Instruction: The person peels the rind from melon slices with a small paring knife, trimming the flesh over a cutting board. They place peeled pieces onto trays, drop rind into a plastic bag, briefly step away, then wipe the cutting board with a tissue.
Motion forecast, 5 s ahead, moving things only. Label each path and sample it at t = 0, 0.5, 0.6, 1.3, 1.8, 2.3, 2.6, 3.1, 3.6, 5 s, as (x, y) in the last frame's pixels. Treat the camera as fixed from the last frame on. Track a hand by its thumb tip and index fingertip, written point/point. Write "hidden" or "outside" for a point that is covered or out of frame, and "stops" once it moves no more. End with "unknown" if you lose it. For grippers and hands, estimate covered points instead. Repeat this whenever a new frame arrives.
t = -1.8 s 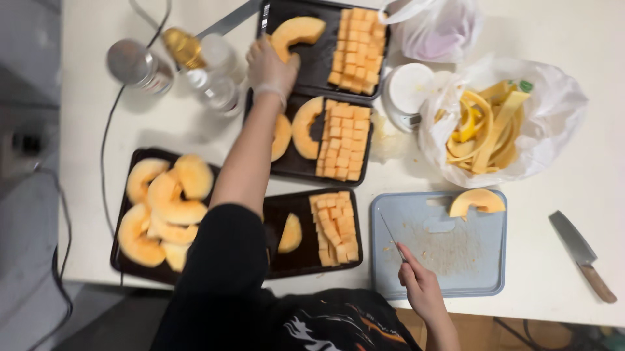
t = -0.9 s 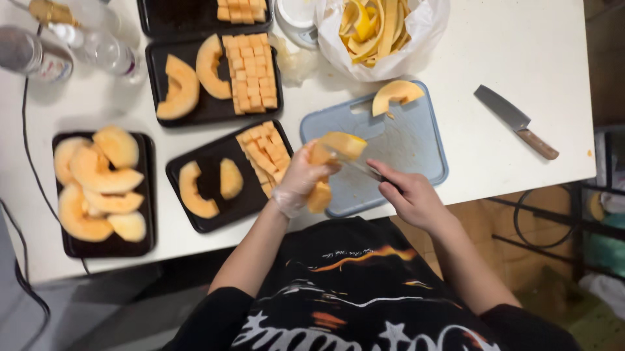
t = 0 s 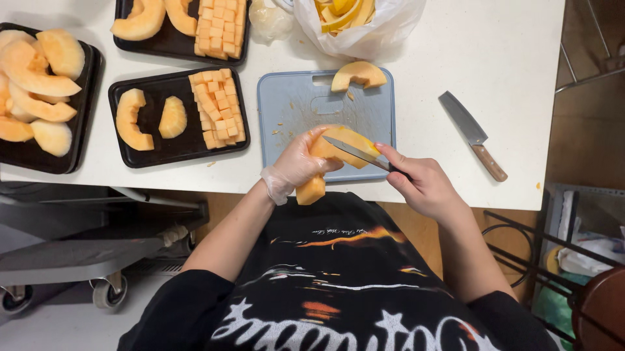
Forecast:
black-handled paring knife: (371, 159) (378, 154) (373, 149) (368, 141) (363, 132) (370, 121) (353, 122) (351, 124) (364, 127) (368, 108)
large curved melon slice: (337, 148) (340, 144) (345, 146) (368, 152) (374, 150) (365, 133) (356, 135) (354, 130) (345, 124) (366, 134)
left hand: (341, 166)/(346, 135) (346, 160)/(351, 125) (352, 163)/(356, 126) (363, 168)/(379, 129) (366, 165)/(386, 102) (329, 106)/(347, 97) (328, 107)/(351, 104) (335, 94)/(357, 99) (331, 89)/(351, 95) (362, 112)/(372, 104)
right hand: (389, 175)/(379, 144) (394, 167)/(386, 137) (394, 167)/(382, 134) (407, 162)/(382, 130) (403, 154)/(383, 127) (405, 147)/(396, 124) (385, 147)/(377, 119) (383, 150)/(376, 120) (381, 145)/(374, 114) (397, 138)/(392, 104)

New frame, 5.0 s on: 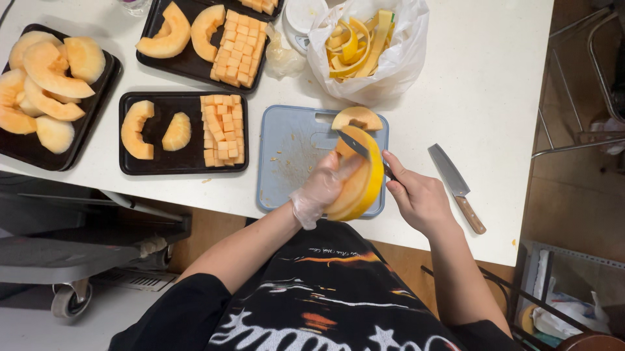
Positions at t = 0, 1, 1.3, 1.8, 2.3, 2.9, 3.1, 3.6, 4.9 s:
black-handled paring knife: (363, 151) (347, 144) (364, 156) (349, 140) (347, 138) (349, 140) (337, 122) (372, 166) (317, 168)
large curved melon slice: (359, 175) (353, 156) (346, 141) (353, 157) (345, 159) (328, 152) (331, 157) (338, 43) (173, 18)
yellow melon rind strip: hidden hidden hidden hidden hidden (337, 152) (342, 156) (345, 63) (359, 61)
left hand: (358, 155)/(367, 148) (365, 172)/(356, 166) (365, 165)/(356, 156) (366, 183)/(353, 174) (358, 184)/(345, 170) (339, 176)/(329, 162) (342, 182)/(328, 167) (351, 46)/(350, 46) outside/(165, 3)
right hand: (387, 183)/(385, 151) (371, 170)/(366, 142) (374, 173)/(373, 146) (371, 169)/(371, 139) (369, 167)/(367, 140) (359, 159)/(354, 136) (355, 141)/(350, 120) (379, 182)/(374, 170) (321, 184)/(322, 171)

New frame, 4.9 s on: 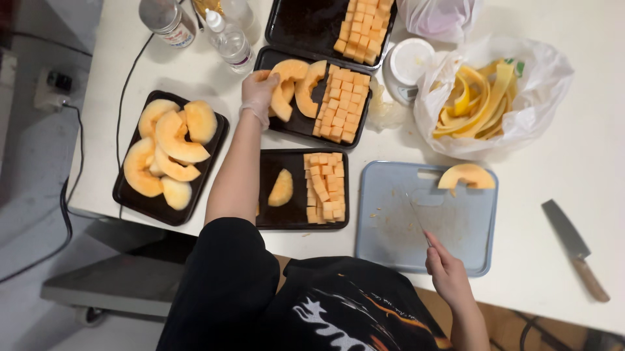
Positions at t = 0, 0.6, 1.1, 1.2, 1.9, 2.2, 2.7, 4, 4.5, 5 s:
black-handled paring knife: (422, 229) (399, 245) (405, 243) (407, 244) (494, 278) (522, 271) (523, 263) (438, 256) (407, 251) (405, 254)
large curved melon slice: (284, 82) (298, 94) stops
small curved melon slice: (467, 175) (467, 175) (467, 175) (467, 175) (478, 176) (471, 187) (490, 256) (439, 270) (413, 246) (411, 242)
left hand: (281, 69)/(276, 68) (285, 128)/(274, 114) (289, 191)/(279, 166) (299, 192)/(291, 169) (465, 184)/(469, 155) (465, 195)/(464, 173) (507, 271)/(496, 242) (436, 295)/(460, 240) (404, 208)/(423, 231) (410, 201)/(424, 225)
right hand: (429, 250)/(426, 232) (401, 264)/(401, 246) (406, 260)/(405, 242) (409, 263)/(409, 246) (496, 305)/(494, 286) (529, 294)/(515, 274) (534, 280)/(531, 247) (460, 288)/(451, 254) (436, 282)/(432, 258) (433, 287)/(433, 256)

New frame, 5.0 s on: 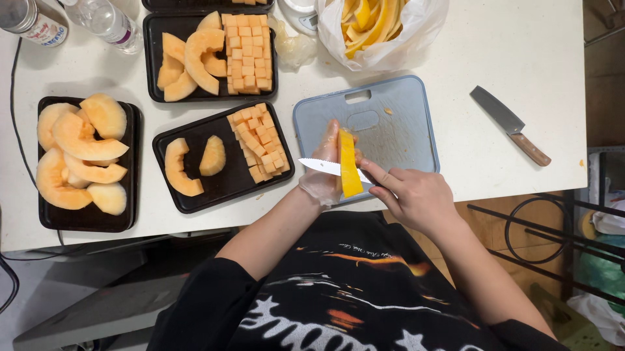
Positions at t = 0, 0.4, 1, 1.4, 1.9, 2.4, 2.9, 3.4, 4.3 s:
black-handled paring knife: (336, 169) (334, 161) (344, 143) (341, 144) (363, 149) (357, 139) (367, 141) (398, 114) (459, 128)
small curved melon slice: (346, 160) (344, 161) (351, 169) (350, 160) (348, 154) (358, 167) (369, 166) (396, 148) (353, 37)
yellow melon rind strip: hidden hidden hidden hidden hidden hidden (370, 170) (391, 157) (373, 7)
left hand: (333, 120)/(353, 140) (330, 116)/(345, 131) (335, 119)/(349, 115) (337, 128)/(364, 143) (338, 137)/(354, 147) (352, 148)/(361, 159) (364, 153)/(375, 170) (385, 139)/(392, 150) (362, 34)/(361, 47)
right hand: (371, 190)/(361, 161) (368, 185)/(362, 153) (370, 170)/(361, 140) (368, 170)/(363, 142) (377, 168)/(373, 135) (381, 171)/(379, 137) (390, 163)/(384, 133) (415, 134)/(406, 111) (475, 144)/(459, 132)

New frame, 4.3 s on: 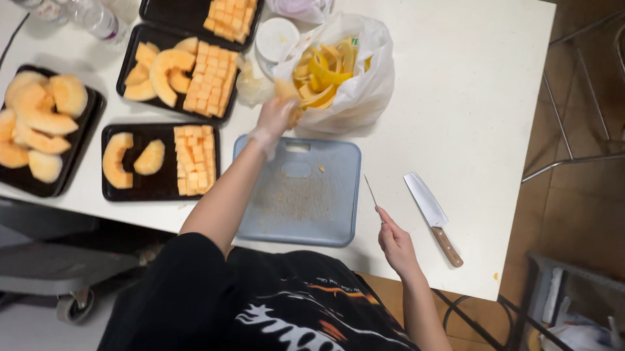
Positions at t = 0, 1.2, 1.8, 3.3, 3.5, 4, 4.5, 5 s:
black-handled paring knife: (376, 205) (344, 198) (313, 209) (265, 207) (254, 205) (267, 203) (335, 96) (356, 211)
small curved melon slice: (286, 98) (232, 162) (266, 141) (279, 140) stops
left hand: (300, 96)/(303, 106) (232, 167)/(235, 162) (262, 148)/(263, 134) (247, 183)/(244, 159) (242, 185)/(243, 161) (219, 167)/(236, 141) (263, 157)/(270, 145) (260, 176)/(268, 167)
right hand: (382, 224)/(377, 209) (336, 202)/(345, 197) (309, 216)/(315, 210) (264, 219)/(269, 206) (252, 222)/(256, 207) (265, 219)/(271, 206) (336, 118)/(333, 102) (349, 221)/(363, 211)

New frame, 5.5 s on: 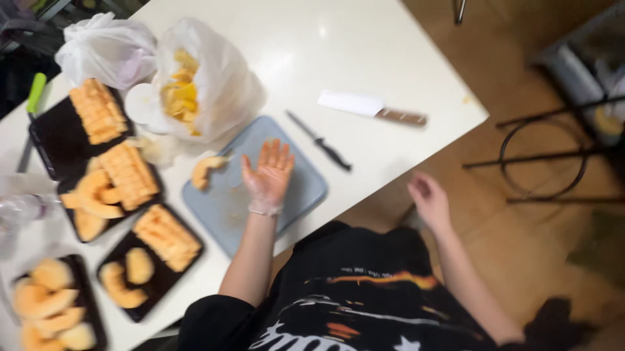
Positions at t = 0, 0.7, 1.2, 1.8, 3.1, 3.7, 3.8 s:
left hand: (240, 150)/(267, 136) (309, 107)/(328, 92) (364, 7)/outside outside outside stops
right hand: (405, 179)/(411, 166) (504, 46)/(495, 43) outside outside (166, 3)/outside outside outside

